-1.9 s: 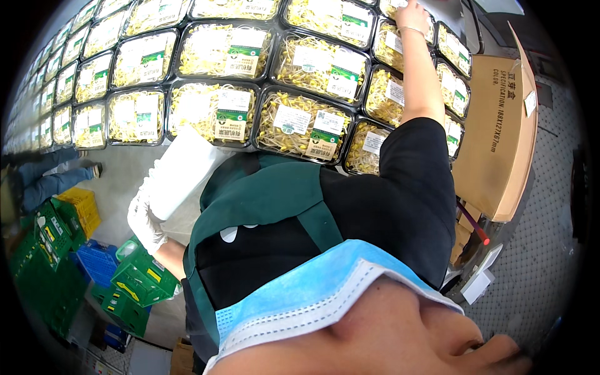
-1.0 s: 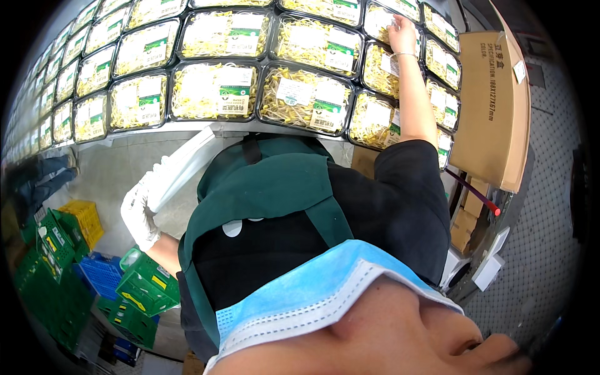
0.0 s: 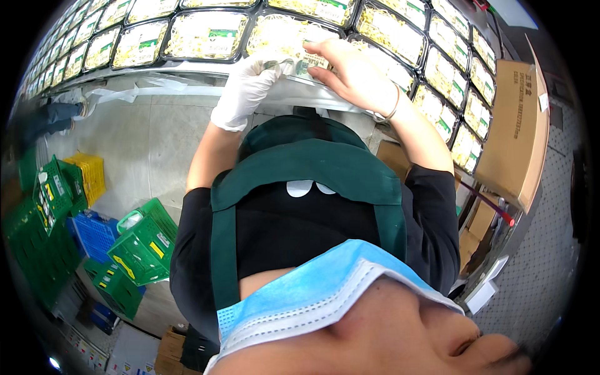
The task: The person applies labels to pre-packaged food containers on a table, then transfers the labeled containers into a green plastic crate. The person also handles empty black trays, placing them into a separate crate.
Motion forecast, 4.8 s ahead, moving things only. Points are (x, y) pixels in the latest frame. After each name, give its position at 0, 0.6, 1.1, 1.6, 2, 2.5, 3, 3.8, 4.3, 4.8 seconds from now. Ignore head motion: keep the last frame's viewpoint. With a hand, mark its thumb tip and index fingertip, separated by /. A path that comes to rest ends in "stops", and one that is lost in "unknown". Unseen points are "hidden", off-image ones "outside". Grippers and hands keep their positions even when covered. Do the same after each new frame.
white label backing sheet: (298, 86) (323, 116) (362, 127) (347, 130) (340, 130) (360, 132) (373, 131) (429, 151) (436, 160) (353, 130)
left hand: (283, 68)/(289, 60) (294, 81)/(297, 77) (324, 107)/(322, 101) (308, 114)/(304, 108) (304, 111)/(303, 105) (330, 103)/(327, 98) (343, 102)/(338, 94) (421, 134)/(416, 122) (424, 138)/(422, 133) (331, 127)/(328, 127)
right hand: (316, 71)/(310, 49) (363, 102)/(362, 92) (441, 75)/(452, 59) (441, 102)/(457, 90) (425, 111)/(445, 100) (462, 146)/(471, 145) (469, 141)/(480, 140) (452, 123)/(452, 111) (433, 130)/(437, 129) (479, 76)/(485, 80)

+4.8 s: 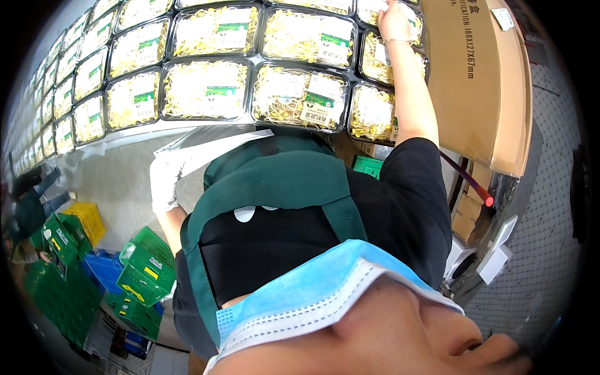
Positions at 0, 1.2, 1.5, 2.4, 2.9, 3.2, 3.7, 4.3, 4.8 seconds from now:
white label backing sheet: (214, 148) (199, 158) (198, 164) (179, 132) hidden hidden hidden hidden hidden
green folding crate: (369, 167) (369, 167) (369, 167) (369, 167) (406, 206) (418, 208) (425, 237) (402, 222) (404, 228)
left hand: (183, 158)/(185, 157) (176, 150)/(175, 152) (172, 154)/(171, 156) (197, 158)/(198, 156) (206, 171)/(204, 169) (235, 154)/(232, 153) (373, 169)/(370, 166) (383, 196)/(384, 192) (433, 175)/(434, 172)
right hand: (393, 11)/(406, 13) outside (422, 24)/(427, 21) (342, 202)/(342, 201) (382, 193)/(382, 205) (386, 197)/(388, 211) (369, 228)/(373, 227) (379, 229)/(378, 225) (357, 217)/(357, 217)

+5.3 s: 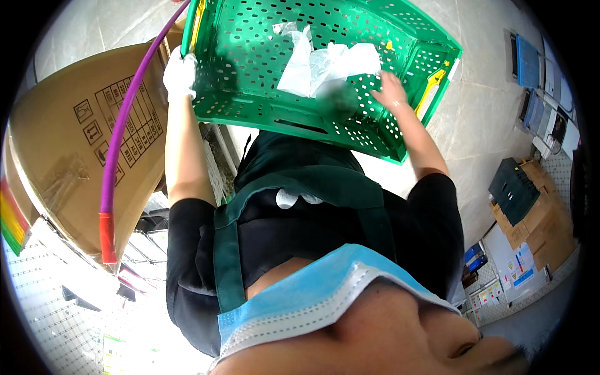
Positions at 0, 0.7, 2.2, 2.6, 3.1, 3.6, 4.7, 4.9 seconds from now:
green folding crate: (314, 70) (333, 66) (407, 96) (399, 111) (399, 130) (393, 115) (345, 53) (341, 45)
crumpled white paper: (326, 67) (333, 83) hidden hidden hidden hidden hidden hidden
white QR code label: (455, 68) (455, 68) (455, 68) (455, 68) (438, 83) (447, 131) (433, 104) (431, 102)
left hand: (193, 54)/(186, 48) (260, 80)/(250, 61) (201, 66)/(215, 44) (299, 67)/(300, 39) (429, 158)/(434, 136) (428, 141)/(436, 127) (427, 122)/(422, 79) (301, 117)/(301, 101)
right hand: (375, 92)/(383, 73) (273, 109)/(270, 88) (399, 166)/(415, 154) (399, 166)/(412, 161) (459, 106)/(443, 107) (423, 180)/(429, 182) (433, 128)/(432, 127) (436, 120)/(435, 118)

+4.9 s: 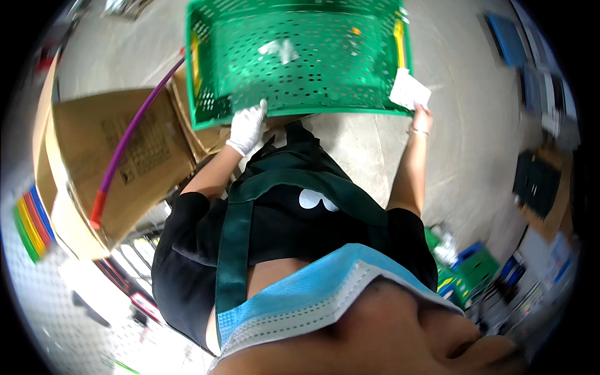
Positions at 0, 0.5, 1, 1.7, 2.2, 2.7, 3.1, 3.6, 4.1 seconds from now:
green folding crate: (298, 58) (288, 49) (266, 62) (266, 50) (264, 67) stops
white QR code label: (410, 90) (187, 86) (211, 122) (211, 122) hidden hidden hidden hidden hidden
black tray of bean sprouts: hidden (179, 256) (179, 256) (179, 256) (187, 244) (181, 275) (255, 188) (318, 82) (297, 74)
black tray of bean sprouts: hidden (155, 258) (155, 258) (155, 258) (158, 247) (146, 265) (199, 147) (301, 41) (295, 34)
black tray of bean sprouts: hidden (132, 265) (132, 265) (136, 252) (139, 245) (140, 231) (157, 286) (168, 200) (217, 75)
black tray of bean sprouts: hidden (119, 269) (119, 269) (125, 264) (128, 261) (123, 247) (131, 299) (105, 266) (221, 34)
left hand: (273, 126)/(269, 110) (275, 105)/(274, 102) (258, 123)/(258, 124) (202, 199)/(191, 192) (138, 267)/(142, 268) (128, 260)/(139, 262) (137, 310)/(143, 310) (114, 306)/(116, 312) (203, 39)/(196, 43)
right hand: (417, 104)/(416, 103) (191, 83)/(184, 63) (218, 61)/(220, 37) (353, 51)/(361, 37) (147, 228)/(145, 211) (160, 249)/(164, 242) (275, 148)/(297, 160) (325, 46)/(336, 49) (321, 43)/(327, 50)

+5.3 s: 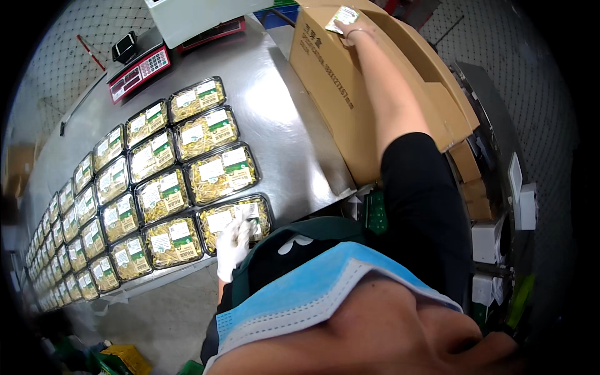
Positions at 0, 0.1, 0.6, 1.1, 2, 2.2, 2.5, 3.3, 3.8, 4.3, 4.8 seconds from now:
green and white product labels: (343, 20) (345, 18) (311, 67) (318, 96) hidden hidden hidden hidden hidden hidden (293, 127)
black tray of bean sprouts: (234, 223) (234, 223) (234, 223) (234, 223) (241, 225) (239, 222) (239, 223) (417, 250) (400, 250) (381, 270) (365, 248)
black tray of bean sprouts: (221, 173) (221, 173) (221, 173) (221, 173) (223, 176) (230, 171) (232, 173) (453, 167) (412, 234) (378, 221) (394, 225)
black tray of bean sprouts: (206, 132) (206, 132) (206, 132) (206, 132) (207, 135) (207, 133) (240, 132) (389, 293) stops
black tray of bean sprouts: (197, 98) (197, 98) (197, 98) (197, 98) (195, 109) (195, 111) (221, 85) (414, 294) (409, 291) stops
left hand: (245, 226)/(245, 218) (233, 233)/(234, 228) (238, 213)/(220, 200) (235, 201)/(212, 191) (204, 193)/(196, 203) (209, 189)/(204, 201) (205, 192)/(198, 199) (437, 194)/(432, 179) (413, 224)/(409, 224) (381, 206)/(378, 204) (382, 228)/(386, 221)
right hand: (343, 23)/(363, 28) (336, 22)/(356, 24) (308, 95)/(309, 84) (312, 127)/(316, 116) (225, 103)/(232, 95) (218, 103)/(224, 97) (236, 99)/(244, 96) (413, 301)/(408, 305) (408, 272)/(401, 261) (391, 282)/(388, 279) (366, 261)/(362, 269)

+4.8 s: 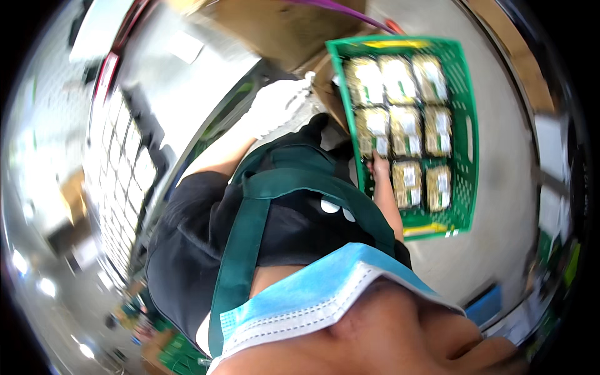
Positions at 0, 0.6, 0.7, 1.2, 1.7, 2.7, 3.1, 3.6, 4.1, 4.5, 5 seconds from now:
black tray of bean sprouts: (373, 132) hidden hidden hidden (360, 138) (360, 138) (360, 138) (360, 138) hidden hidden hidden
black tray of bean sprouts: hidden (172, 158) (174, 156) (190, 163) (159, 147) (375, 59) (361, 74) (361, 74) hidden hidden hidden
black tray of bean sprouts: hidden (135, 145) (135, 144) (151, 136) (133, 115) (424, 68) (418, 72) (418, 72) hidden hidden hidden
black tray of bean sprouts: (101, 149) (101, 149) (101, 149) (119, 131) (196, 159) (384, 175) (389, 127) (389, 127) hidden hidden hidden
black tray of bean sprouts: (95, 137) (95, 137) (95, 137) (107, 115) (214, 109) (395, 197) (389, 178) hidden hidden hidden hidden
black tray of bean sprouts: (120, 207) (120, 207) (120, 207) (120, 207) hidden hidden hidden hidden (130, 195) (123, 192) (139, 191)
black tray of bean sprouts: (108, 188) (108, 188) (108, 188) (108, 188) hidden hidden hidden hidden (115, 181) (109, 180) (122, 174)
left hand: (300, 94)/(305, 83) (145, 157)/(135, 155) (145, 155)/(133, 154) (141, 154)/(148, 157) (124, 147)/(123, 156) (407, 34)/(400, 30) (356, 51)/(358, 43) (211, 146)/(209, 136) (124, 189)/(115, 188) (127, 176)/(119, 180) (129, 182)/(135, 179)
right hand: (373, 149)/(373, 160) (199, 95)/(206, 96) (167, 99)/(174, 99) (128, 92)/(136, 86) (235, 156)/(240, 157) (371, 201)/(366, 199) (333, 123)/(330, 130) (369, 152)/(384, 146) (289, 73)/(296, 71) (121, 125)/(123, 117) (118, 113)/(125, 108)

